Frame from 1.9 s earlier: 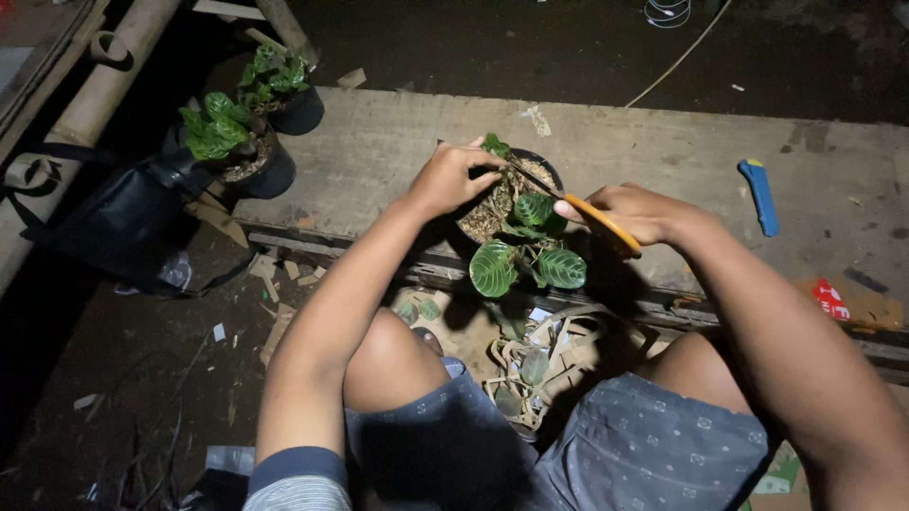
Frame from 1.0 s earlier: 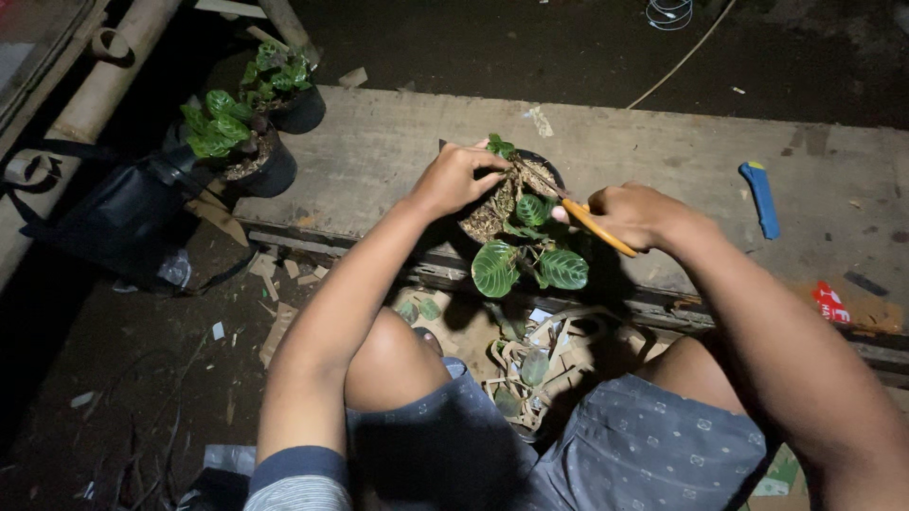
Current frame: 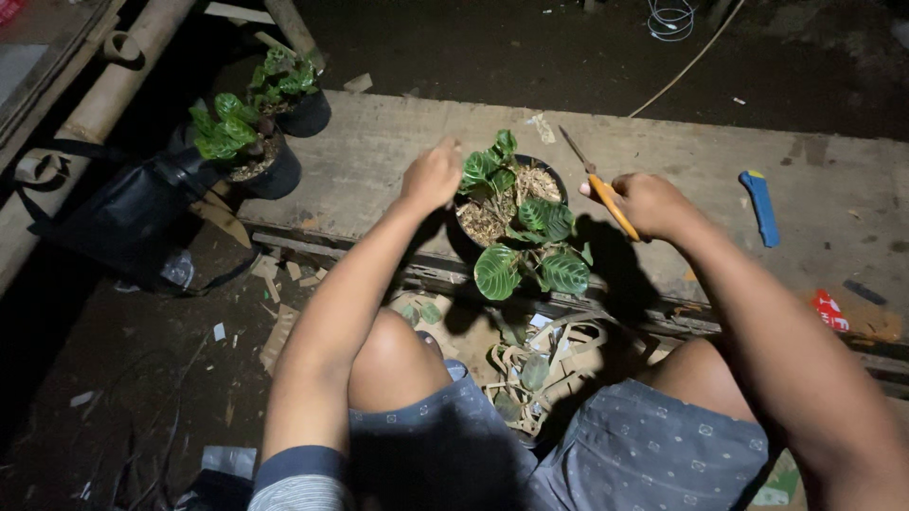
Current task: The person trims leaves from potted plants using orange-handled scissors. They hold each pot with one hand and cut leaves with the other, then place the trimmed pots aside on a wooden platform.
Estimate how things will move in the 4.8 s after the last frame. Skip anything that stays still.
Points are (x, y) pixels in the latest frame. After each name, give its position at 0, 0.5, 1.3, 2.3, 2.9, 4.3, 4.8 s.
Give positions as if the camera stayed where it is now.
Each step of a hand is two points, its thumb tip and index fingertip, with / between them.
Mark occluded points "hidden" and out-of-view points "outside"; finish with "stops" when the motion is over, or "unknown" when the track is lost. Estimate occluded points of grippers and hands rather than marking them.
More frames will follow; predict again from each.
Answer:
orange-handled scissors: (599, 187) (600, 168) (609, 167) (626, 152) (620, 150) (594, 178) (604, 169)
black pot with striped-leaf plant: (514, 213) (518, 213) (527, 222) (491, 185) stops
left hand: (459, 158)/(452, 138) (467, 189)/(476, 191) (482, 182)/(485, 190) (561, 282)/(553, 243) (453, 468)/(474, 406) (522, 246)/(525, 222) (523, 242)/(518, 230)
right hand: (587, 191)/(621, 213) (589, 201)/(617, 189) (600, 200)/(615, 185) (604, 172)/(633, 174) (612, 161)/(616, 164) (577, 208)/(590, 213) (588, 192)/(595, 198)

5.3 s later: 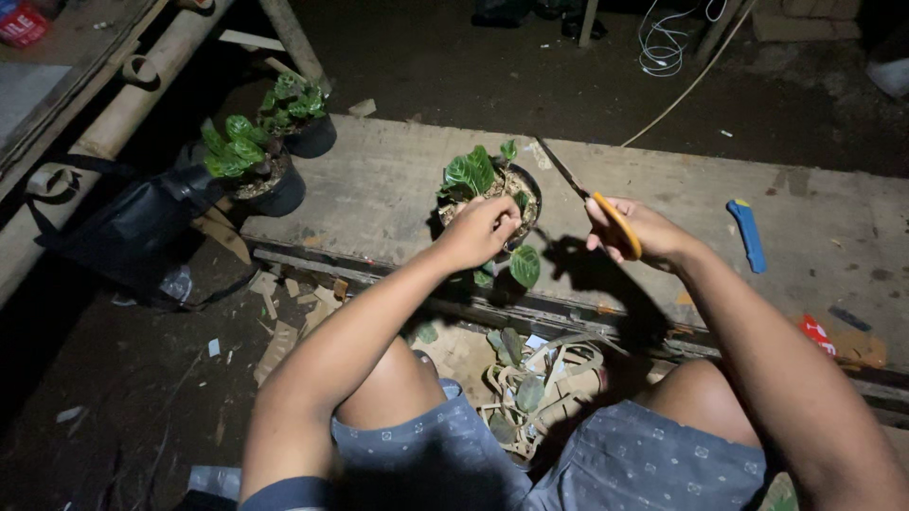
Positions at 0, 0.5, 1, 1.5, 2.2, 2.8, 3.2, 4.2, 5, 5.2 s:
orange-handled scissors: (596, 203) (611, 262) (585, 267) (592, 257) (599, 252) (633, 195) (635, 190) (633, 194) stops
left hand: (517, 226)/(513, 221) (497, 205)/(497, 196) (488, 207)/(494, 194) (497, 217)/(524, 198) (499, 222)/(509, 194) (511, 253)/(518, 253) (435, 194)/(422, 202) (422, 218)/(423, 208) (446, 215)/(443, 211) (449, 208)/(443, 205)
right hand: (590, 205)/(594, 225) (611, 236)/(625, 293) (576, 240)/(607, 295) (585, 233)/(615, 290) (596, 224)/(613, 279) (660, 156)/(620, 225) (648, 157)/(618, 212) (635, 168)/(615, 219) stops

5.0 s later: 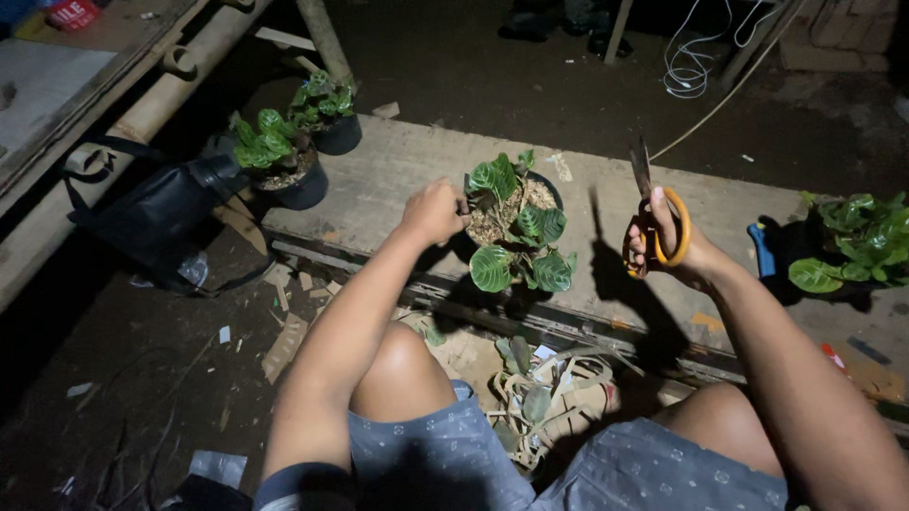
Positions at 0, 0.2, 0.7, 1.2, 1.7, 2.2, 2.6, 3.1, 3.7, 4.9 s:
orange-handled scissors: (652, 213) (650, 212) (652, 215) (652, 214) (647, 216) (628, 232) (614, 275) (610, 289) (610, 292) (619, 170)
left hand: (463, 219)/(460, 215) (466, 212)/(460, 209) (470, 224)/(469, 216) (462, 229)/(468, 221) (445, 262)/(438, 248) (459, 257)/(448, 250) (460, 257)/(445, 248) (452, 239)/(462, 231) (479, 221)/(468, 243) (764, 234)/(818, 241)
right hand: (656, 187)/(635, 237) (654, 188)/(634, 238) (656, 187)/(637, 240) (655, 189)/(634, 236) (647, 186)/(631, 239) (615, 237)/(624, 265) (613, 282)/(616, 295) (610, 290)/(632, 300) (606, 289)/(627, 298) (594, 198)/(619, 182)

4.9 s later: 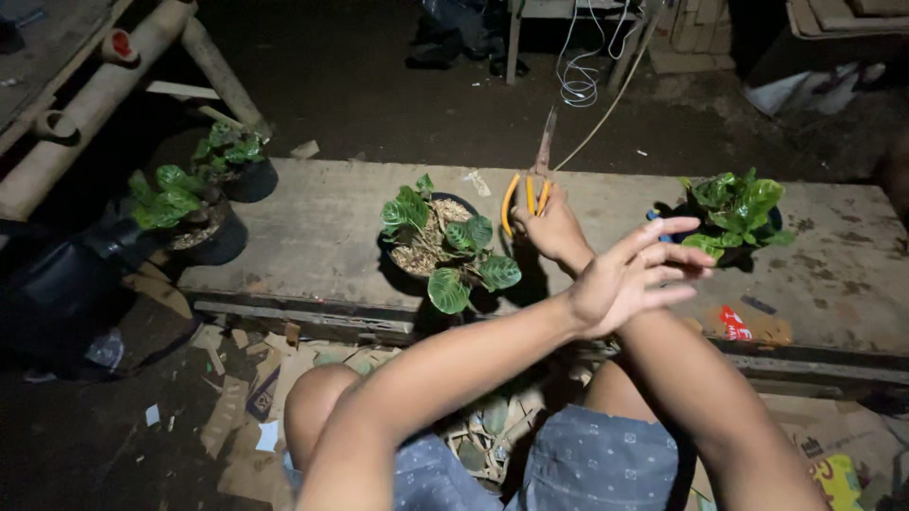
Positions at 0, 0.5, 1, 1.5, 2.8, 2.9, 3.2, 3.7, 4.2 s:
orange-handled scissors: (534, 180) (573, 197) (592, 193) (581, 180) (594, 201) (597, 207) (571, 231) (570, 267) hidden
black pot with striped-leaf plant: (438, 243) (438, 243) (438, 243) (438, 243) (443, 256) (449, 257) (449, 257) (455, 270) (466, 272)
left hand: (659, 221)/(704, 219) (343, 125)/(321, 107) (458, 190)/(448, 134) (538, 207)/(580, 217) (372, 205)/(384, 239) (373, 203)/(369, 217) (435, 211)/(435, 202) (431, 215)/(441, 213) (425, 230)/(432, 207)
right hand: (516, 209)/(537, 190) (549, 223)/(563, 215) (547, 212)/(582, 200) (547, 203)/(548, 196) (580, 185)/(563, 204) (580, 198)/(568, 220) (576, 246)/(585, 238) (567, 275)/(586, 274) (576, 278)/(580, 266)

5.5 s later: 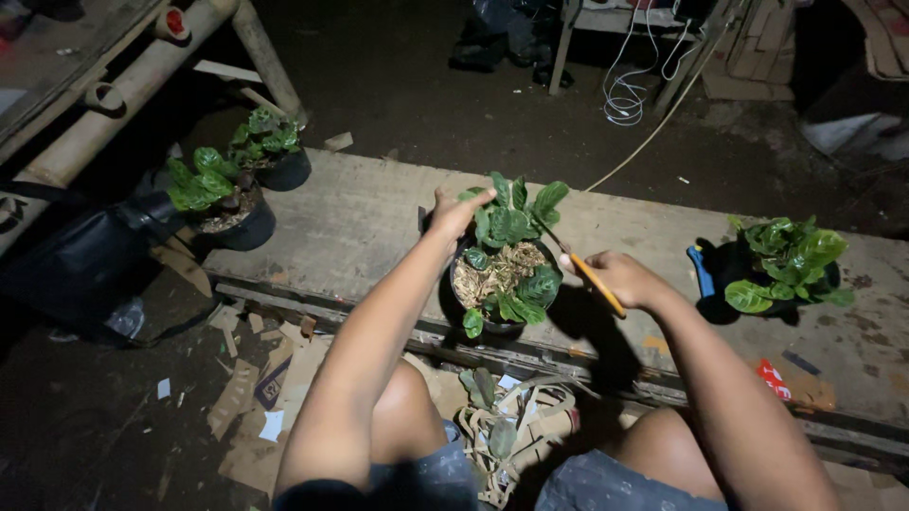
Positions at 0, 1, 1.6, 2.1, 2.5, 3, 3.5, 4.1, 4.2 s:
orange-handled scissors: (578, 263) (557, 267) (554, 269) (580, 238) (608, 250) (596, 278) (631, 227) (632, 233) (627, 228)
black pot with striped-leaf plant: (504, 267) (504, 273) (504, 273) (504, 273) (504, 273) (506, 269) (530, 249) stops
green leaf cutting: hidden (485, 188) (496, 195) (437, 225) hidden hidden hidden hidden hidden
left hand: (494, 193)/(439, 186) (485, 231)/(487, 194) (495, 234)/(502, 190) (449, 184)/(437, 214) (425, 270)/(415, 275) (469, 249)/(457, 254) (522, 299)/(521, 307) (420, 279)/(410, 276) (437, 298)/(424, 301)
right hand: (571, 278)/(584, 286) (557, 276)/(591, 254) (553, 281)/(585, 261) (575, 236)/(597, 229) (600, 258)/(627, 254) (575, 278)/(587, 305) (627, 213)/(612, 236) (603, 232)/(627, 250) (604, 230)/(618, 247)

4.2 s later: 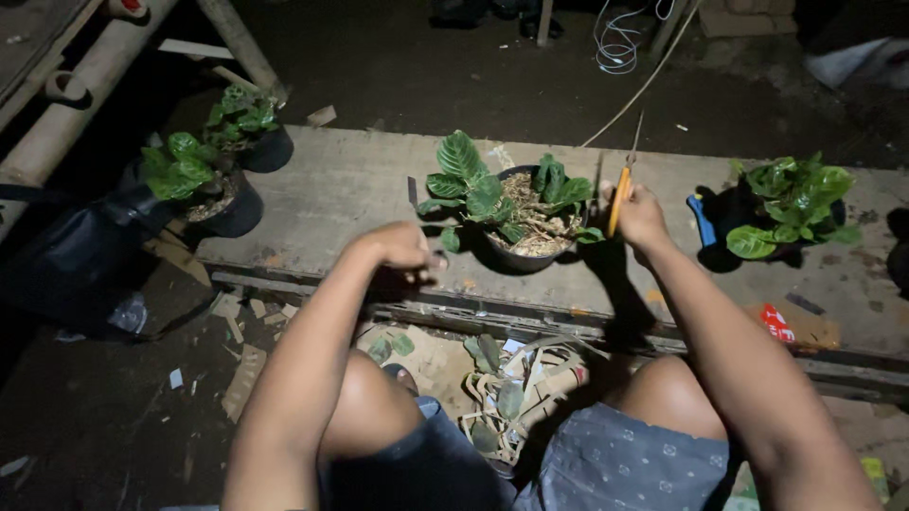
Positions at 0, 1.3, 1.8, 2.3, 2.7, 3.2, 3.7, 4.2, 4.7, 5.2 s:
orange-handled scissors: (623, 182) (600, 260) (604, 266) stops
black pot with striped-leaf plant: (523, 213) (494, 248) (497, 253) (497, 253) (497, 253) (500, 246) (508, 237) (366, 166) (349, 156) (375, 171)
left hand: (436, 269)/(423, 273) (449, 236)/(450, 213) (483, 185)/(486, 188) (497, 189)/(500, 192) (489, 184)/(494, 184) (450, 231)/(453, 244) (457, 224)/(452, 242) (351, 180)/(358, 183) (332, 181)/(321, 173) (340, 179)/(336, 178)
right hand: (601, 186)/(616, 203) (598, 269)/(625, 261) (571, 196)/(571, 177) (549, 207)/(549, 185) (564, 250)/(547, 224) (580, 197)/(578, 202) (601, 250)/(594, 243) (609, 249)/(608, 245) (602, 250)/(603, 247) (608, 256)/(612, 251)

